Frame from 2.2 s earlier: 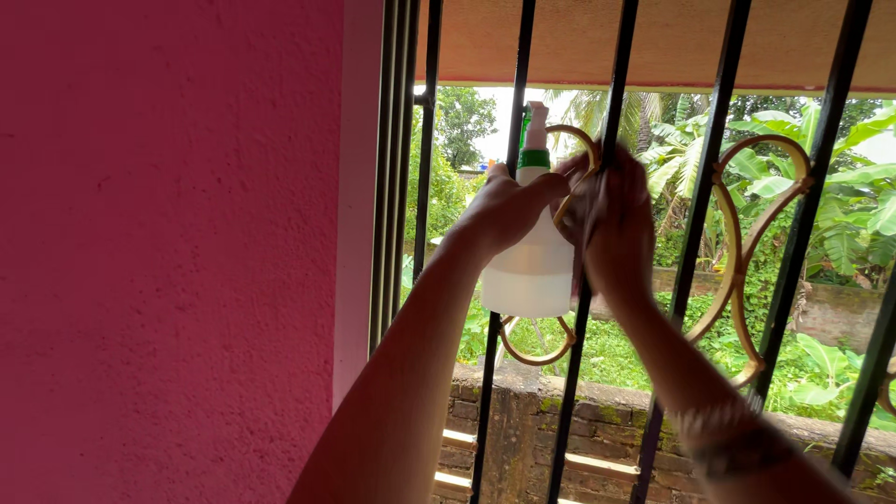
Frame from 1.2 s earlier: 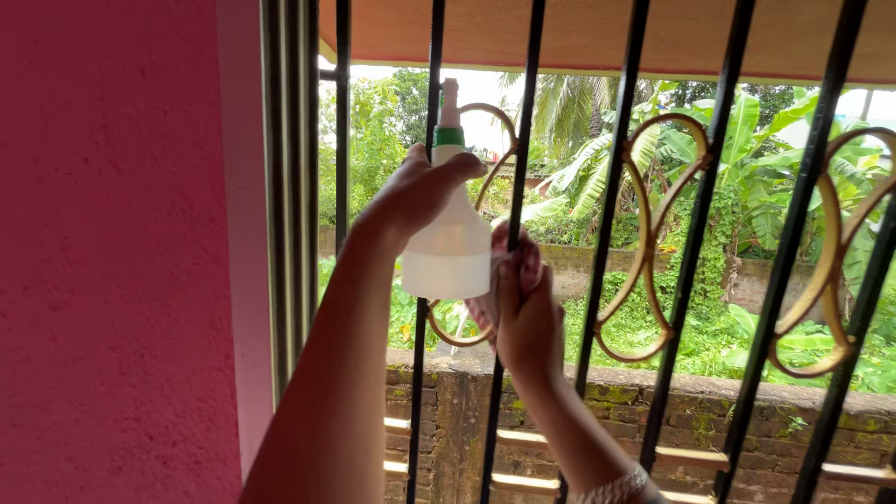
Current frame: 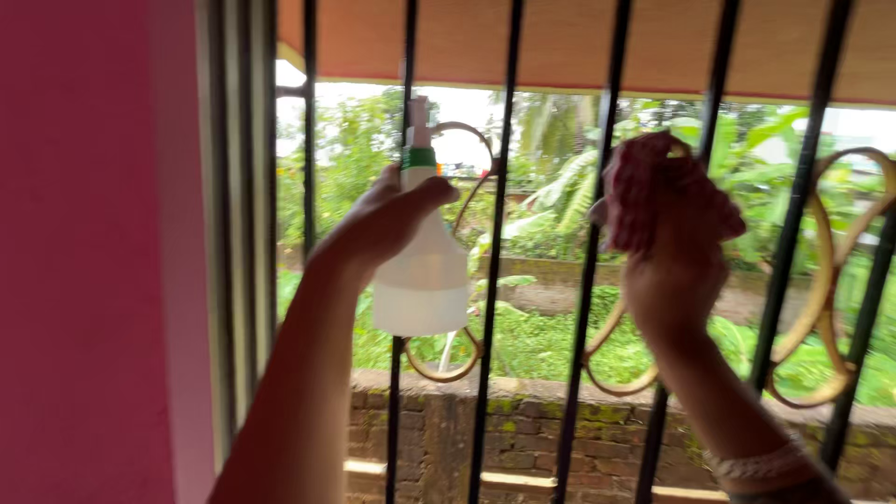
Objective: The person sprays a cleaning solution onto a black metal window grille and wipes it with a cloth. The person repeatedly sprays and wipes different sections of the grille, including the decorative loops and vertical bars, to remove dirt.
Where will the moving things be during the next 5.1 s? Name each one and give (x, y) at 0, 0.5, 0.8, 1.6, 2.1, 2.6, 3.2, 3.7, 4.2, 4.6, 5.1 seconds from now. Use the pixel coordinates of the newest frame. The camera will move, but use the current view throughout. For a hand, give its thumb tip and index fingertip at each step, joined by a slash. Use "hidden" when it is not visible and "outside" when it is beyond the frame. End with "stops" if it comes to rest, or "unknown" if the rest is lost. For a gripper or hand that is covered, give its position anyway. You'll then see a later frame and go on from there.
translucent spray bottle with green collar: (420, 245) (416, 232) (420, 236) (418, 240) (431, 236) (432, 237) stops
red checkered cloth: (655, 189) (658, 222) (648, 322) (613, 226) (600, 349) (583, 172) (562, 308) (566, 237) (583, 173) (586, 234) (589, 241)
right hand: (620, 189)/(637, 174) (643, 237)/(656, 219) (643, 364)/(641, 347) (586, 244)/(616, 221) (581, 364)/(601, 326) (566, 197)/(589, 158) (557, 334)/(581, 318) (580, 244)/(596, 202) (578, 173)/(604, 168) (566, 241)/(594, 204) (570, 248)/(611, 228)

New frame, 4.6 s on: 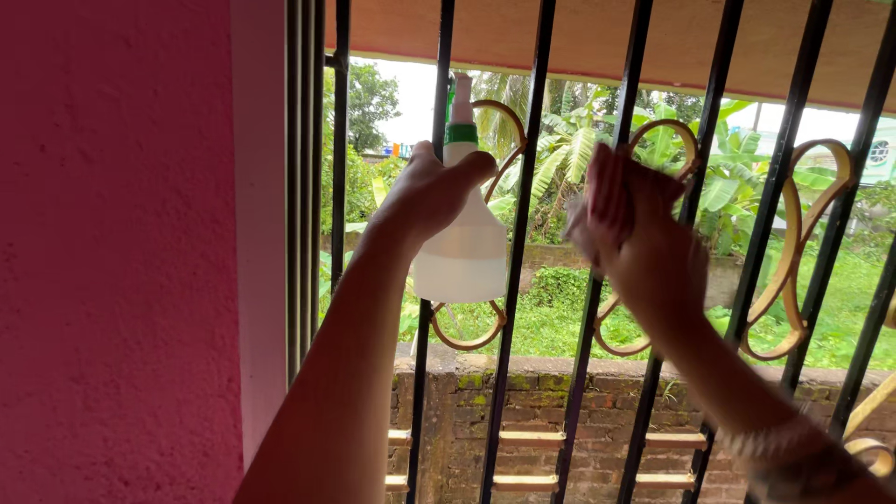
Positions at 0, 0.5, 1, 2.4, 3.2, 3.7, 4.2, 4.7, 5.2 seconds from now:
red checkered cloth: (610, 202) (609, 209) (604, 280) (677, 178) (622, 336) (603, 345) (611, 345) (634, 351) (708, 187)
right hand: (592, 208)/(618, 173) (593, 215)/(629, 196) (594, 275)/(613, 233) (662, 179)/(702, 153) (601, 354)/(622, 303) (652, 331)/(631, 319) (624, 320)/(651, 310) (648, 318)/(661, 303) (778, 178)/(801, 154)

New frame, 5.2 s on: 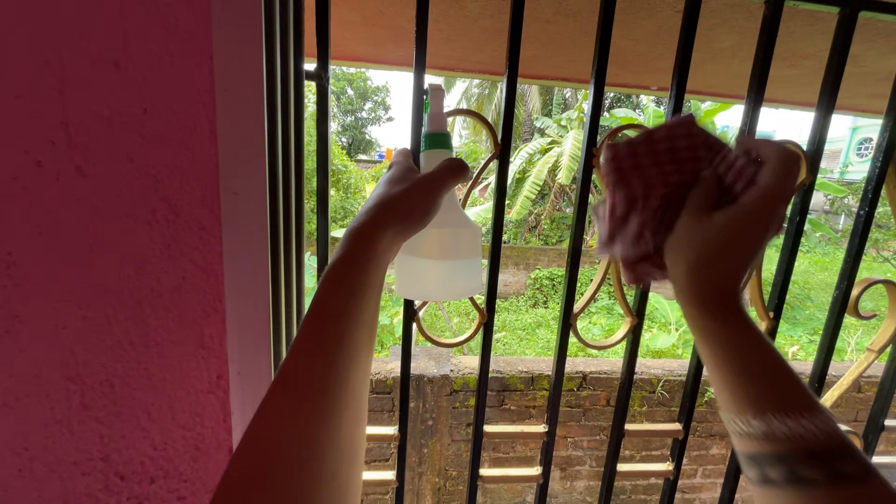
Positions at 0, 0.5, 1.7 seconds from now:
red checkered cloth: (661, 193) (610, 180) (660, 253)
right hand: (720, 185)/(737, 163) (590, 211)/(630, 164) (656, 218)/(658, 215)

